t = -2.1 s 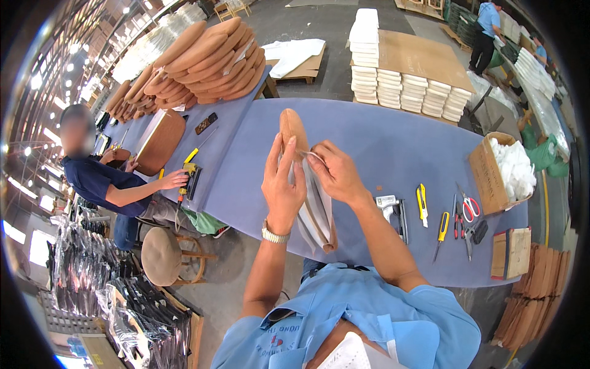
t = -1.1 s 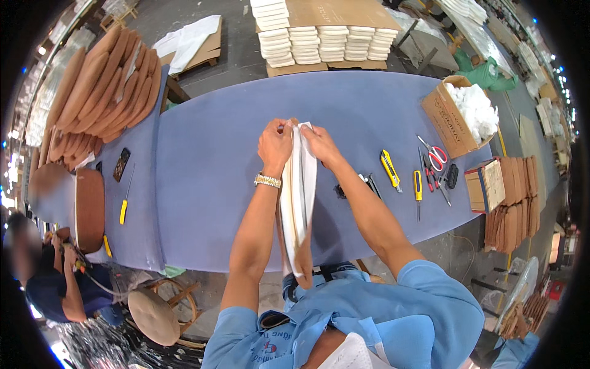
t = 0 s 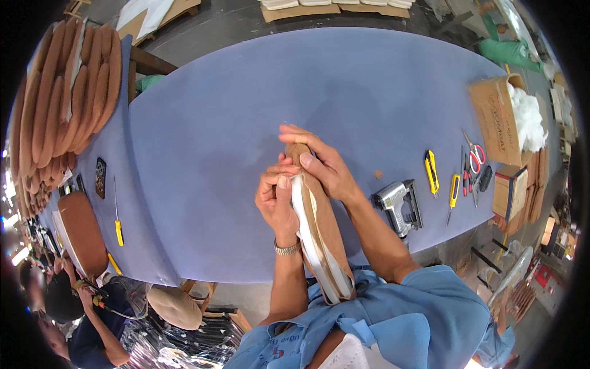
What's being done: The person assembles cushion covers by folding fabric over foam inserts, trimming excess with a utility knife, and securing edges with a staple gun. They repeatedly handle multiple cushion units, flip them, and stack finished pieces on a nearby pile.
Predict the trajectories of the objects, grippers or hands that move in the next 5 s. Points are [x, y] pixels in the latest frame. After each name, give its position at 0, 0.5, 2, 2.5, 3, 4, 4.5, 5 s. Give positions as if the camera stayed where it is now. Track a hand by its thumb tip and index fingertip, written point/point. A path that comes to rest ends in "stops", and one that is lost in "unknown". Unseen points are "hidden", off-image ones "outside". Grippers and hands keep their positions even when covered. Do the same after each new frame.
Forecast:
brown fabric-covered cushion: [316, 224] [302, 227] [312, 229] [307, 228] [299, 221] [312, 218] [312, 230] [346, 367]
silver pneumatic staple gun: [398, 207] [398, 207] [351, 192] [341, 190] [329, 183] [331, 171] [397, 191] [404, 250]
left hand: [284, 176]/[292, 179] [243, 139]/[263, 129] [297, 172]/[290, 132] [298, 177]/[289, 132] [285, 156]/[293, 130] [288, 115]/[313, 140] [250, 117]/[283, 144] outside/[353, 350]
right hand: [302, 158]/[287, 138] [282, 165]/[276, 143] [354, 209]/[326, 157] [357, 216]/[308, 157] [338, 213]/[298, 150] [339, 199]/[302, 142] [391, 195]/[395, 164] [411, 230]/[399, 187]

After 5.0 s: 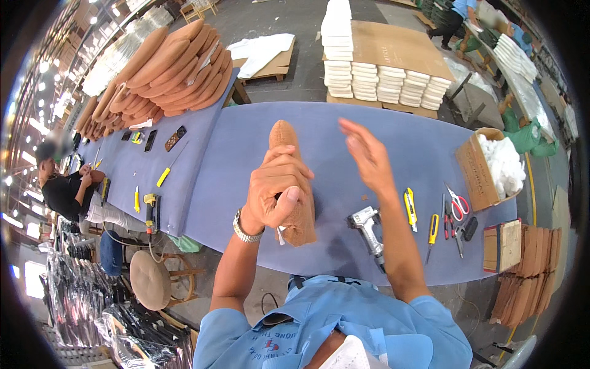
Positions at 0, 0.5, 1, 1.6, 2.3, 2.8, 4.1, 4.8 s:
brown fabric-covered cushion: [291, 183] [294, 173] [267, 185] [326, 180] hidden hidden [314, 238] [316, 217]
small brown fabric scrap: [364, 197] [364, 197] [364, 197] hidden hidden hidden [367, 196] [380, 262]
left hand: [298, 186]/[300, 193] [283, 159]/[268, 132] [233, 175]/[233, 149] [335, 191]/[313, 165] [279, 306]/[318, 272] outside [282, 288]/[280, 284] [269, 234]/[259, 228]
right hand: [346, 143]/[342, 127] [298, 107]/[280, 97] [281, 174]/[274, 156] [338, 175]/[326, 174] [346, 215]/[343, 209] [339, 219]/[338, 208] [367, 199]/[370, 194] [369, 259]/[371, 256]

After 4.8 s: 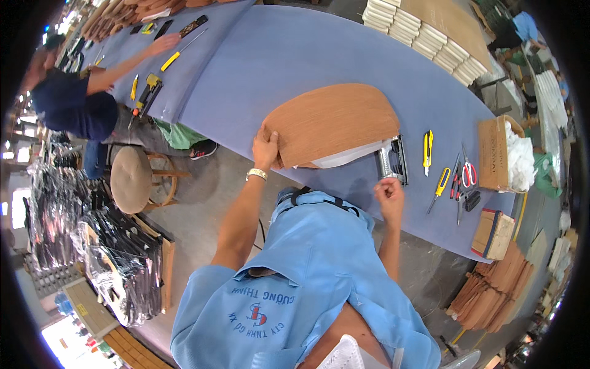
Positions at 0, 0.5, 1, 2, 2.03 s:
small brown fabric scrap: [387, 192] [314, 228] hidden hidden hidden
left hand: [273, 133]/[263, 126] [247, 226]/[248, 223] [232, 261]/[234, 259] [263, 143]/[265, 146] [265, 141]/[267, 145]
right hand: [376, 185]/[379, 183] [317, 220]/[318, 222] [300, 201]/[310, 203] [382, 167]/[393, 152] [381, 166]/[394, 150]

